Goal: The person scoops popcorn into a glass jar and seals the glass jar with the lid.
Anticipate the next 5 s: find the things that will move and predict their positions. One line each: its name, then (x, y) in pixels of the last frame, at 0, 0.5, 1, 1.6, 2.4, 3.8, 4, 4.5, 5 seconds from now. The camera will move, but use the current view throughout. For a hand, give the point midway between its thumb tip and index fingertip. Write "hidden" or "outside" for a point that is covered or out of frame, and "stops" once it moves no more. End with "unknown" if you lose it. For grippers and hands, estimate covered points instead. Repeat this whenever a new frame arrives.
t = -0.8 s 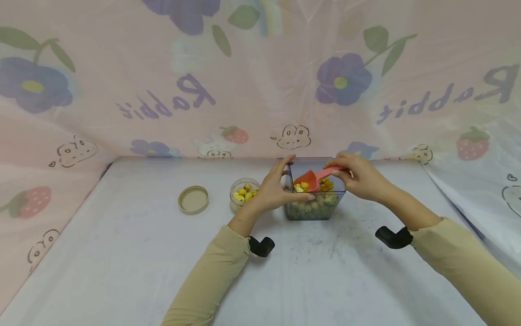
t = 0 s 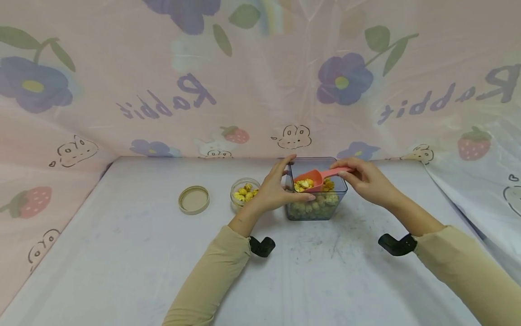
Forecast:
pink plastic scoop: (317, 178) (321, 174) (323, 173) (326, 170) (313, 171) (279, 192) (278, 193) stops
left hand: (307, 175) (307, 174) (307, 174) (305, 174) (277, 178) (247, 190) stops
right hand: (337, 171) (345, 170) (348, 171) (353, 172) (342, 176) (304, 203) (302, 205) (299, 207) (297, 205)

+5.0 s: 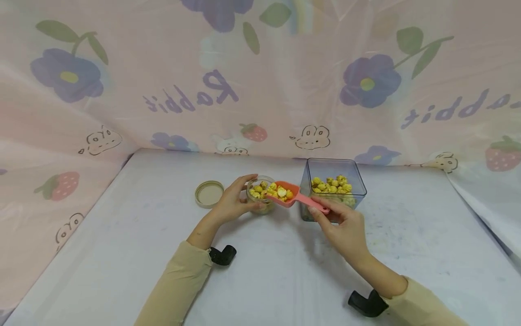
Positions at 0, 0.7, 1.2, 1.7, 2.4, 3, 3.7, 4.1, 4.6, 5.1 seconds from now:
pink plastic scoop: (293, 195) (289, 190) (292, 188) (297, 185) (302, 178) (313, 171) (335, 172) (343, 174) (347, 179) (346, 181)
right hand: (315, 205) (308, 195) (312, 191) (318, 188) (331, 185) (343, 179) (365, 180) (374, 183) stops

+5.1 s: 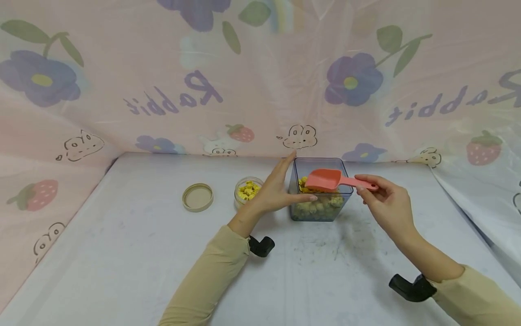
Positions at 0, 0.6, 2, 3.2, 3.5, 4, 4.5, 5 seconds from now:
pink plastic scoop: (333, 180) (335, 180) (320, 177) (323, 177) (325, 176) (327, 174) stops
right hand: (360, 183) (359, 179) (340, 171) (348, 170) (349, 171) (351, 171) (353, 171) (357, 170)

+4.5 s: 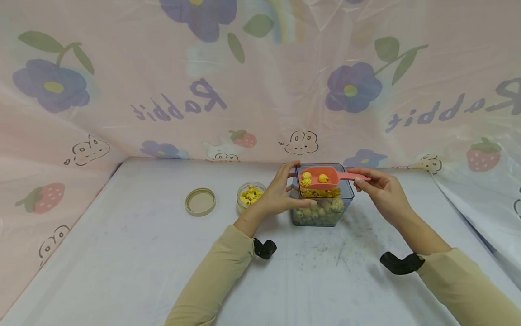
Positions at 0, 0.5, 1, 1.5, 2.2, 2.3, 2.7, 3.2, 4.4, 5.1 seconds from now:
pink plastic scoop: (329, 177) (330, 175) (327, 176) (321, 178) (305, 187) (303, 187) (295, 190) (285, 194) (273, 198) (277, 195)
left hand: (310, 181) (310, 181) (302, 183) (293, 184) (269, 189) (267, 191) (260, 193) (254, 196) stops
right hand: (354, 175) (358, 175) (357, 179) (353, 184) (337, 195) (334, 196) (324, 201) (312, 206) (296, 203) (297, 198)

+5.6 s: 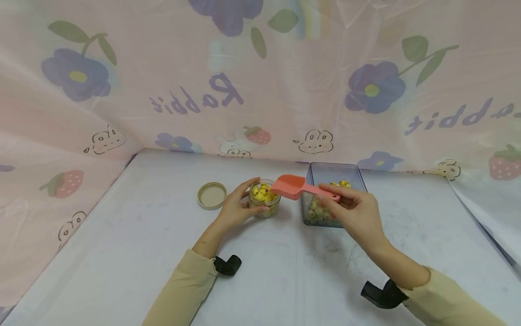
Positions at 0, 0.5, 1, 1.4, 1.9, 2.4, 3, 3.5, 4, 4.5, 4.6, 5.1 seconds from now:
pink plastic scoop: (298, 187) (307, 182) (321, 177) (334, 175) (344, 180) (347, 183) (343, 188) (339, 192) stops
right hand: (324, 193) (338, 191) (352, 188) (364, 188) (374, 194) (376, 199) (368, 197) (358, 196) (356, 195) (360, 194) (361, 193) (362, 189)

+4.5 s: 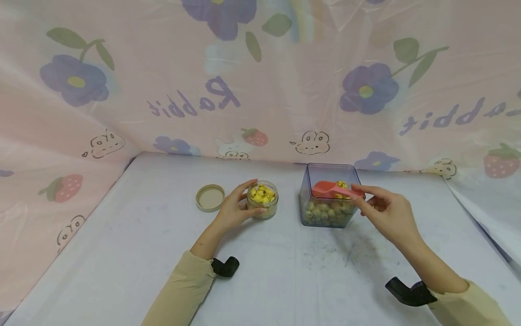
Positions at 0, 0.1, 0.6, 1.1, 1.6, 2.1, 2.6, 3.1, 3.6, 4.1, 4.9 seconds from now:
right hand: (356, 194) (357, 193) (358, 188) (337, 194) (317, 201) (303, 206) (291, 210) (281, 210) (278, 204) (277, 202) (271, 196)

